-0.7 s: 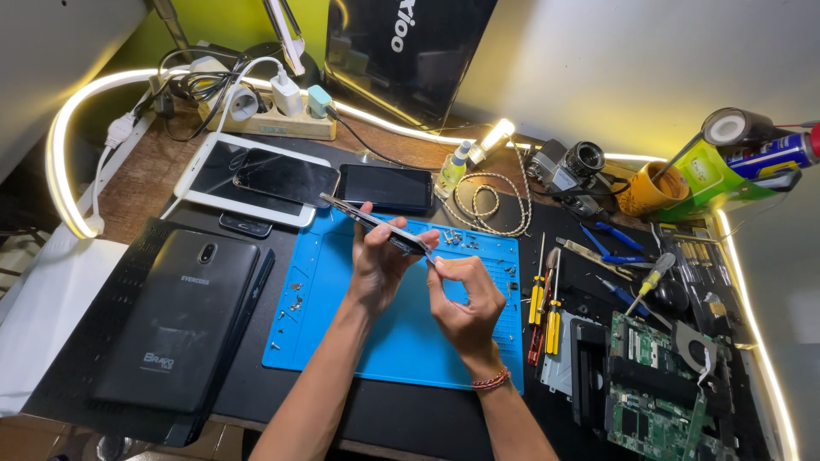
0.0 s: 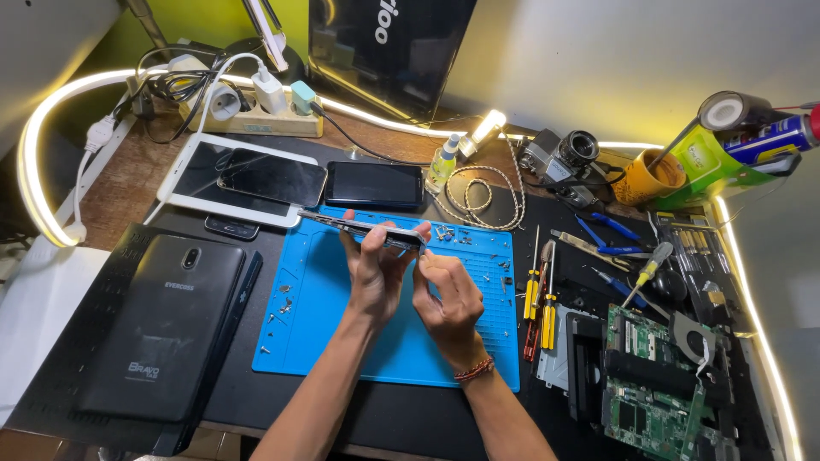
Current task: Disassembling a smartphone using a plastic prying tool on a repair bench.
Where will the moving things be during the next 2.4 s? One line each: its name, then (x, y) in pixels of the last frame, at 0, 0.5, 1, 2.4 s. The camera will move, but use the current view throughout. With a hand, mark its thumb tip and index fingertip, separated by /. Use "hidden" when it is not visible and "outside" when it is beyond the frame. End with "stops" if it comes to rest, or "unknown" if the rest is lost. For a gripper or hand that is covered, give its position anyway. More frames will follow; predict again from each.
smartphone with loose screen panel: (363, 229) (367, 224) (378, 224) (390, 223)
left hand: (380, 229)/(350, 208) (395, 229)/(346, 201) (394, 230)/(366, 196) (374, 219)/(409, 207)
right hand: (418, 248)/(413, 263) (423, 258)/(426, 260) (437, 255)/(432, 255) (433, 256)/(437, 257)

